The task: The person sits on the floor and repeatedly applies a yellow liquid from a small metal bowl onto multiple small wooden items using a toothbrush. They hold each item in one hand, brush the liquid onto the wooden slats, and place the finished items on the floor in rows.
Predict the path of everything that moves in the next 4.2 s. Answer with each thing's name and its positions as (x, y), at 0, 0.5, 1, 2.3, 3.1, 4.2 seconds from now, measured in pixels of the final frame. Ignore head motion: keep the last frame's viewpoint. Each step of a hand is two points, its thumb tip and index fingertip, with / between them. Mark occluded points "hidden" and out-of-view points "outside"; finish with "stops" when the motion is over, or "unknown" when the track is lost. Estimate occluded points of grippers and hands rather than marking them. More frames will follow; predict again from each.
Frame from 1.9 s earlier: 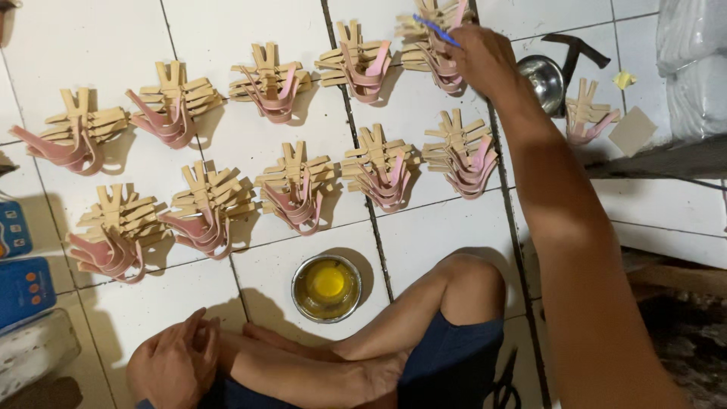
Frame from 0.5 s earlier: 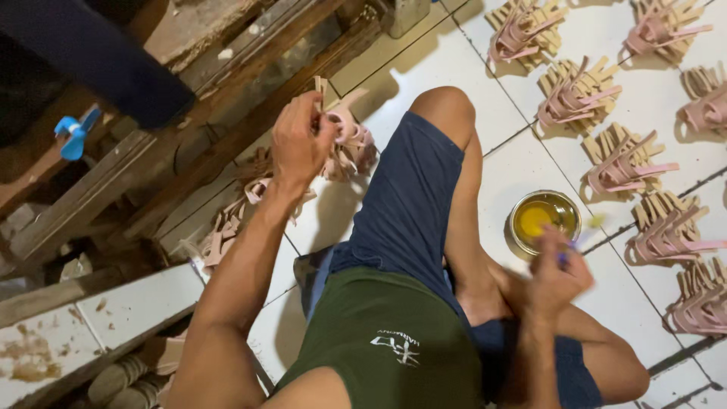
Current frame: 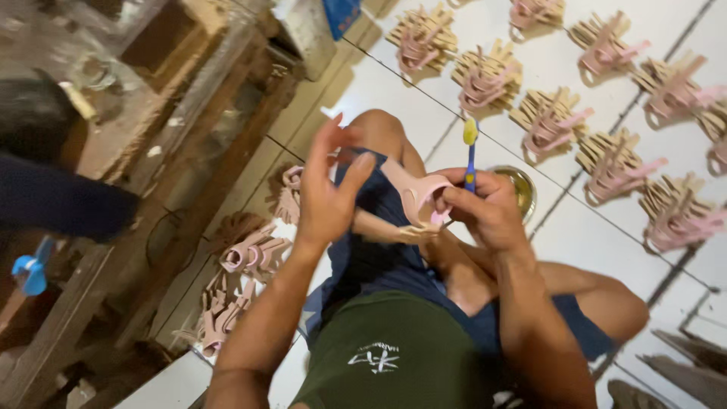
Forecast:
blue toothbrush: (470, 161) (511, 200) (552, 221) (615, 240) (612, 225) (626, 233)
pink and beige strapped sandal upper: (411, 204) (493, 197) (501, 214) (502, 238) (514, 227) (518, 232)
left hand: (369, 167)/(358, 138) (473, 182)/(482, 179) (484, 166)/(492, 161) (506, 234)/(508, 188) (502, 222)/(513, 192) (494, 206)/(515, 191)
right hand: (445, 193)/(432, 181) (490, 202)/(510, 182) (498, 229)/(521, 203) (558, 233)/(577, 208) (566, 235)/(565, 221) (559, 234)/(565, 230)

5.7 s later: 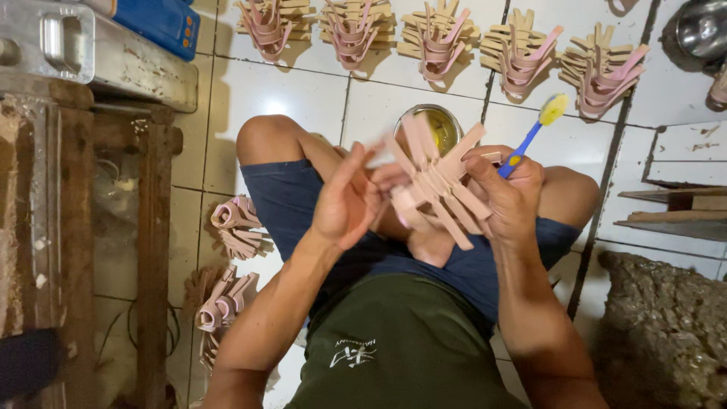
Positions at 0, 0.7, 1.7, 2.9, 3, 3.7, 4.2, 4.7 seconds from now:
blue toothbrush: (529, 139) (472, 161) (499, 164) (491, 159) (496, 162) (503, 131) (490, 142) (490, 142)
pink and beige strapped sandal upper: (432, 184) (420, 213) (414, 182) (422, 181) (423, 180) (432, 180) (423, 190) (422, 184)
left hand: (359, 150)/(392, 148) (429, 216)/(430, 219) (414, 182)/(418, 184) (426, 184)/(434, 179) (425, 184)/(433, 180) (426, 188)/(417, 175) (423, 197)/(417, 179) (418, 192)/(417, 169)
right hand: (475, 160)/(471, 160) (436, 182)/(444, 174) (454, 170)/(452, 166) (453, 183)/(455, 180) (455, 178)/(457, 173) (458, 160)/(459, 159) (448, 168)/(450, 164) (449, 163)/(449, 159)

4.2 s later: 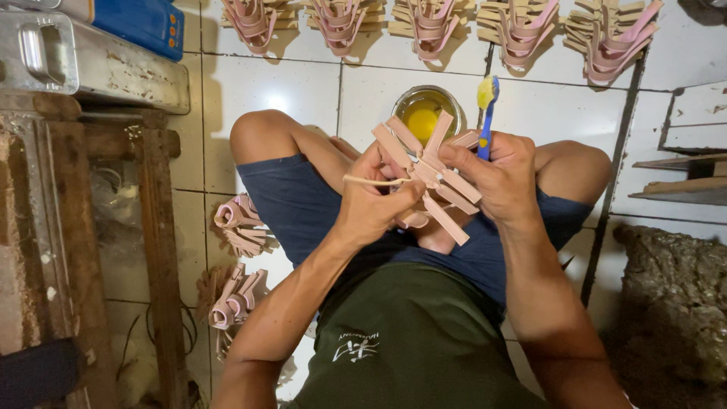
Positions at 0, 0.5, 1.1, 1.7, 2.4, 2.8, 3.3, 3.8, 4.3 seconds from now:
blue toothbrush: (487, 120) (487, 121) (500, 108) (565, 90) (502, 106) (506, 106) (516, 104) (505, 107) (512, 120)
pink and beige strapped sandal upper: (420, 176) (418, 170) (419, 167) (392, 150) (405, 168) (409, 167) (415, 167) (412, 169) (411, 181)
left hand: (420, 183)/(413, 165) (414, 178)/(412, 154) (397, 167)/(402, 147) (373, 173)/(372, 141) (405, 162)/(412, 143) (405, 179)/(406, 156) (411, 180)/(412, 158) (420, 175)/(419, 153) (422, 182)/(416, 150)
right hand: (445, 151)/(446, 146) (444, 146)/(445, 141) (454, 137)/(455, 136) (508, 109)/(491, 98) (451, 143)/(454, 138) (457, 138)/(460, 133) (464, 136)/(468, 132) (455, 138)/(456, 137) (469, 135)/(465, 132)

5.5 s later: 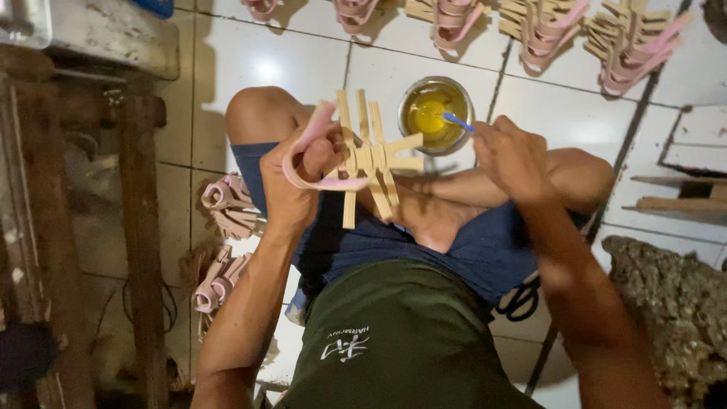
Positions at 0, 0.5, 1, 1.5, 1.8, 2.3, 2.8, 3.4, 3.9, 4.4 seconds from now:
blue toothbrush: (457, 120) (502, 146) (496, 146) (548, 120) (505, 135) (511, 146) (497, 164) (496, 171) (530, 165) (519, 154)
pink and beige strapped sandal upper: (352, 157) (418, 201) (416, 213) (431, 197) (430, 203) (432, 209) (419, 226) (416, 222) (415, 210) (427, 213)
left hand: (333, 147)/(337, 133) (414, 145)/(428, 121) (403, 144)/(426, 124) (425, 187)/(426, 156) (423, 209)/(431, 183) (416, 227)/(461, 192) (392, 249)/(457, 212) (384, 249)/(450, 201) (387, 235)/(445, 189) (397, 243)/(453, 194)
right hand: (479, 138)/(477, 129) (517, 167)/(519, 142) (514, 166)/(511, 143) (527, 145)/(518, 128) (482, 172)/(477, 153) (485, 170)/(490, 152) (523, 180)/(520, 155) (530, 190)/(527, 164) (540, 179)/(540, 161) (542, 180)/(545, 157)

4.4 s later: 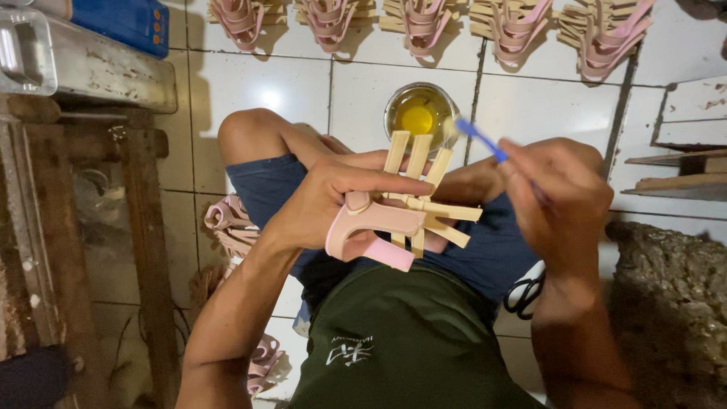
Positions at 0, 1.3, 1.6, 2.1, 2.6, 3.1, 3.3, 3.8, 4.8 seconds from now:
blue toothbrush: (491, 147) (474, 154) (470, 151) (480, 146) (505, 137) (489, 159) (499, 122) (469, 161) (469, 149)
pink and beige strapped sandal upper: (400, 209) (398, 204) (399, 208) (390, 199) (373, 185) (376, 192) (368, 183) (363, 176) (345, 156)
left hand: (376, 241)/(421, 188) (410, 193)/(418, 151) (410, 198)/(420, 156) (403, 189)/(418, 151) (375, 167)/(386, 133) (381, 178)/(389, 143) (370, 170)/(382, 131) (362, 156)/(366, 112) (356, 145)/(385, 124)
right hand: (516, 169)/(515, 146) (492, 164)/(484, 141) (495, 159)/(486, 144) (491, 158)/(487, 136) (518, 157)/(517, 138) (500, 170)/(495, 150) (514, 155)/(509, 135) (480, 173)/(482, 151) (481, 164)/(481, 144)

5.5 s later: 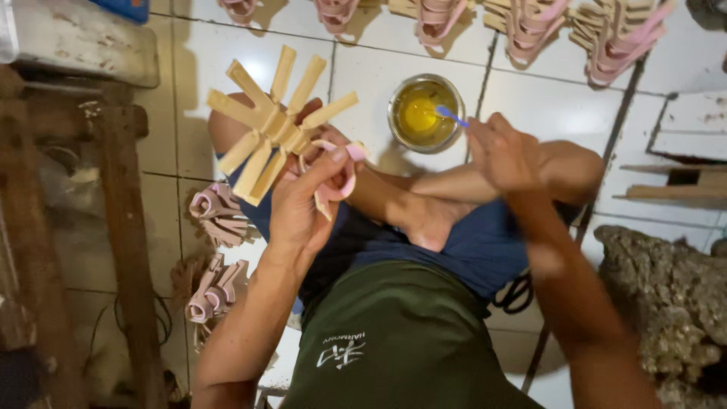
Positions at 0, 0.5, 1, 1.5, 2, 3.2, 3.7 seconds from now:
blue toothbrush: (457, 119) (479, 158) (472, 157) (452, 191) (428, 172) outside outside
pink and beige strapped sandal upper: (290, 136) (357, 120) (347, 124) (407, 109) (421, 96) outside outside
left hand: (338, 156)/(318, 106) (422, 131)/(406, 137) (411, 138)/(402, 135) (404, 113)/(424, 111) (409, 104)/(440, 102) (411, 210)/(406, 205) (415, 207)/(411, 199)
right hand: (474, 131)/(473, 122) (495, 177)/(494, 159) (496, 169)/(497, 157) (429, 195)/(444, 162) (427, 178)/(433, 155) outside outside

